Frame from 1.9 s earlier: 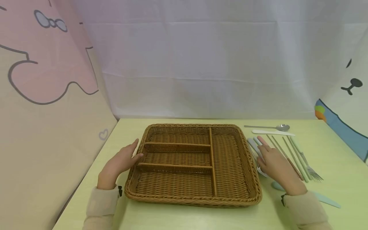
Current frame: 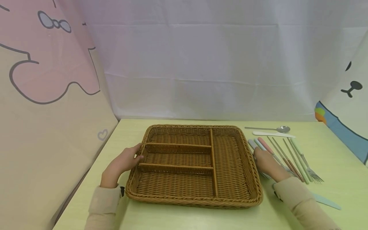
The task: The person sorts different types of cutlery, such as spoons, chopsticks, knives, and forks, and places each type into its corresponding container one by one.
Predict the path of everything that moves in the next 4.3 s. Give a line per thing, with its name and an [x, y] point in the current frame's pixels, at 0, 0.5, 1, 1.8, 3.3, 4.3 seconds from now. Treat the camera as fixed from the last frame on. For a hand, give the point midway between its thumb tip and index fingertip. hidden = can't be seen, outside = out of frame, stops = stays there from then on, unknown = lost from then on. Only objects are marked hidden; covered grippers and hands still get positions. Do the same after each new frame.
long metal spoon: hidden hidden [258, 151] [257, 147] [233, 159] [232, 166]
right hand: [254, 158] [258, 161] [261, 161] [259, 156] [235, 160] [229, 161]

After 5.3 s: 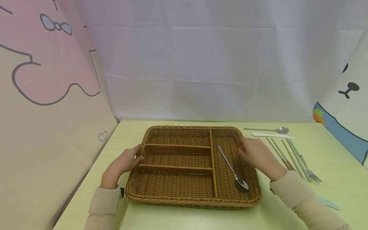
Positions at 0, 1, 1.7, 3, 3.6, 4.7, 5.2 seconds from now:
pale lavender plastic knife: [259, 155] [259, 155] [260, 157] [261, 153] [253, 146] [215, 159] [199, 170]
right hand: [239, 149] [257, 152] [259, 146] [260, 152] [252, 147] [211, 157] [195, 168]

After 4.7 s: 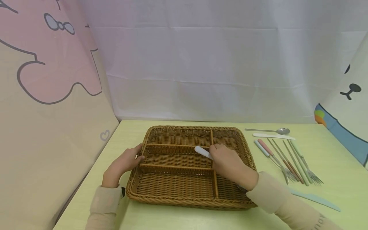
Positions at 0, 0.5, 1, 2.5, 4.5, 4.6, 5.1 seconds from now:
pale lavender plastic knife: [216, 158] [200, 169] [190, 179] [187, 188] stops
right hand: [212, 157] [196, 168] [184, 178] [178, 190] [221, 153] [224, 151] [246, 147]

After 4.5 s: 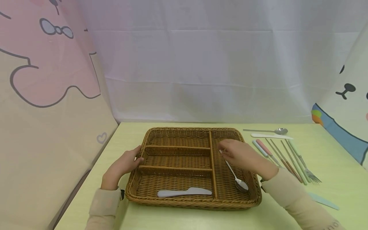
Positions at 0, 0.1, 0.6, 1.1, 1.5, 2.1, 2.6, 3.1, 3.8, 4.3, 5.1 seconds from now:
fork with light blue handle: [270, 158] [270, 158] [270, 158] [270, 158] [269, 157] [269, 157] [269, 158] [268, 155] [262, 148] [249, 144] [224, 143]
right hand: [219, 153] [223, 151] [244, 147] unknown

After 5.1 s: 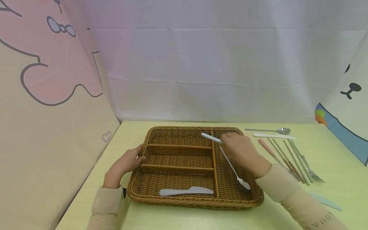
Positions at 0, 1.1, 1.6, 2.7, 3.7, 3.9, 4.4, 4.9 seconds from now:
fork with light blue handle: [226, 143] [195, 157] [189, 161] [187, 164] stops
right hand: [225, 144] [192, 159] [186, 162] [186, 167] [186, 164] [188, 159] [199, 150] [219, 142]

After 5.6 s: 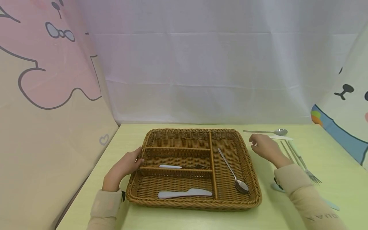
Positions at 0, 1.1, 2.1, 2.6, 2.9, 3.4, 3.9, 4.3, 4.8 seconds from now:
fork with pink handle: hidden [274, 159] [274, 159] [274, 158] [274, 156] [271, 150] [261, 146] [247, 143] [230, 143]
right hand: [251, 144] [270, 153] [269, 156] [270, 154] [271, 153] [268, 149] [257, 145] [244, 145] [226, 145]

